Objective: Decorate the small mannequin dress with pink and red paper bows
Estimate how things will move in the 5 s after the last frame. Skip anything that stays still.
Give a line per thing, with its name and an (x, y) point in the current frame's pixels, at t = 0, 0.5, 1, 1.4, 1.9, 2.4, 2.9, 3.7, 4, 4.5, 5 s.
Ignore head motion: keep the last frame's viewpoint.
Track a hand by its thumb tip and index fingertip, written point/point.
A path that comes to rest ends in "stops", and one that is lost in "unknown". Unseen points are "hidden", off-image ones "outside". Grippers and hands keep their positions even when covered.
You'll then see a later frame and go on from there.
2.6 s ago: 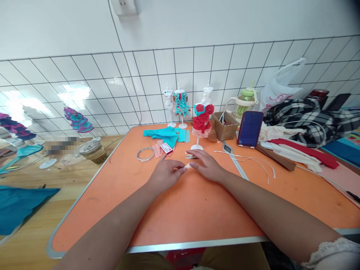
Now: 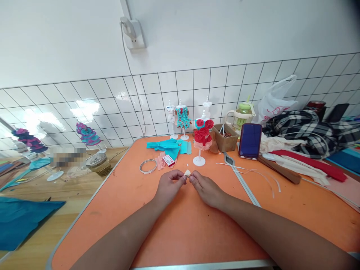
left hand: (187, 177)/(188, 181) (188, 177)/(188, 180) (187, 179)/(186, 183) (188, 179)/(187, 183) (187, 177)/(187, 180) (188, 175)/(191, 171) (179, 169)/(179, 163) (189, 181)/(191, 182) (188, 179)/(189, 181) (184, 173)/(185, 175) (186, 173)/(187, 177)
right hand: (191, 177)/(194, 184) (191, 175)/(191, 185) (189, 177)/(190, 186) (188, 177)/(190, 186) (191, 174)/(193, 184) (189, 183)/(189, 174) (192, 174)/(193, 173) (192, 181)/(191, 182) (189, 181)/(191, 176) (196, 171)/(195, 177) (190, 180)/(191, 187)

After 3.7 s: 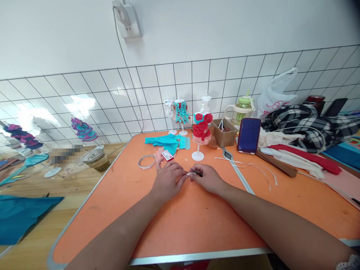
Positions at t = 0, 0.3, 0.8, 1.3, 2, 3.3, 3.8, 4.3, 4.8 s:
pale pink paper bow: (190, 174) (190, 171) (182, 164) (184, 166) (188, 169) stops
left hand: (188, 176)/(189, 177) (187, 174)/(188, 176) (182, 167)/(183, 170) (185, 168)/(185, 172) (186, 171)/(188, 176) stops
right hand: (190, 175)/(190, 176) (188, 175)/(189, 171) (195, 165)/(194, 171) (188, 175)/(190, 182) (190, 173)/(190, 180) (190, 169)/(189, 179) (189, 170)/(188, 181) stops

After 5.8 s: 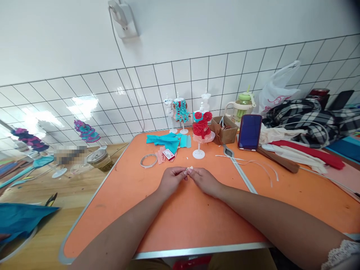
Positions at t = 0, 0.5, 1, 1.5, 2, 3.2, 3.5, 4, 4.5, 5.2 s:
pale pink paper bow: (189, 170) (180, 169) (174, 165) (169, 161) (169, 161) (177, 183) (179, 183) (182, 171) (185, 165) (190, 169)
left hand: (189, 171)/(190, 175) (183, 165)/(185, 166) (172, 161)/(181, 158) (166, 164)/(172, 153) (169, 164)/(174, 154) (177, 165)/(180, 161) (180, 187)/(181, 182) (183, 172)/(185, 169) (187, 168)/(189, 170) (188, 171)/(187, 174)
right hand: (188, 169)/(188, 181) (194, 162)/(197, 171) (194, 167)/(190, 160) (189, 150)/(188, 150) (178, 151)/(177, 152) (227, 116)/(224, 116) (230, 124)/(226, 124) (188, 171)/(184, 171) (189, 169)/(188, 171) (190, 168)/(190, 172)

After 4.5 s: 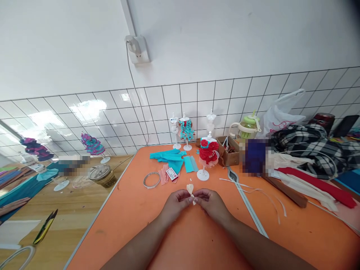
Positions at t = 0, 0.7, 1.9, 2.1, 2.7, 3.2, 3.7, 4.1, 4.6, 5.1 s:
pale pink paper bow: (191, 194) (196, 199) (192, 199) (190, 197) (191, 194) (194, 194) (196, 195) (195, 200) (195, 201) (191, 197)
left hand: (194, 199)/(195, 199) (194, 201)/(193, 203) (194, 201)/(193, 198) (195, 203)/(193, 195) (194, 201)/(191, 194) (194, 200)/(191, 197) (194, 201)/(195, 195) (192, 196)/(193, 197) (192, 196)/(192, 192) (191, 193)/(193, 193)
right hand: (195, 198)/(194, 198) (197, 198)/(196, 201) (197, 197)/(197, 201) (196, 197)/(196, 201) (195, 202)/(194, 194) (195, 203)/(195, 190) (195, 203)/(195, 192) (195, 207)/(193, 196) (198, 195)/(197, 194) (196, 198)/(196, 193)

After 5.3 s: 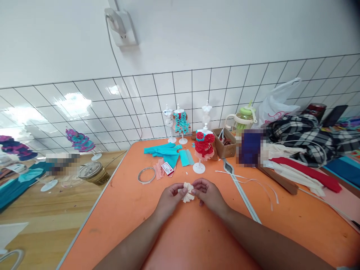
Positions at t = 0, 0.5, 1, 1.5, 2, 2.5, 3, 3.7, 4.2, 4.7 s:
pale pink paper bow: (188, 192) (189, 198) (189, 197) (186, 185) (184, 190) (188, 192) (190, 198) (191, 201) (193, 199) (192, 197)
left hand: (187, 189)/(190, 188) (191, 194)/(193, 194) (189, 191)/(189, 193) (188, 190)/(187, 183) (190, 193)/(189, 188) (190, 192)/(192, 189) (192, 196)/(193, 200) (193, 202)/(192, 204) (193, 198)/(195, 198) (192, 198)/(192, 199)

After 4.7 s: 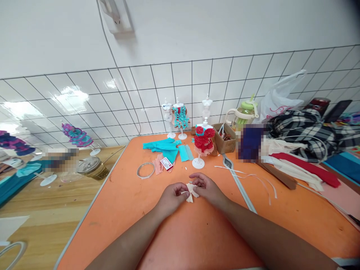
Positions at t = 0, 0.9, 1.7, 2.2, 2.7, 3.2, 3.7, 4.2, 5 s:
pale pink paper bow: (191, 192) (188, 189) (189, 194) (189, 186) (191, 194) (190, 192) (191, 194) (188, 186) (173, 179)
left hand: (191, 193)/(191, 194) (188, 188)/(187, 188) (188, 187)/(187, 189) (188, 185)/(186, 179) (190, 190)/(190, 191) (190, 189)/(188, 188) (191, 191)/(187, 184) (191, 189)/(184, 178) (170, 181)/(169, 181)
right hand: (194, 188)/(191, 179) (193, 187)/(192, 182) (191, 187)/(192, 188) (194, 182)/(195, 183) (192, 187)/(192, 187) (193, 187)/(192, 185) (190, 190)/(190, 187) (192, 188)/(192, 184) (198, 173)/(198, 164)

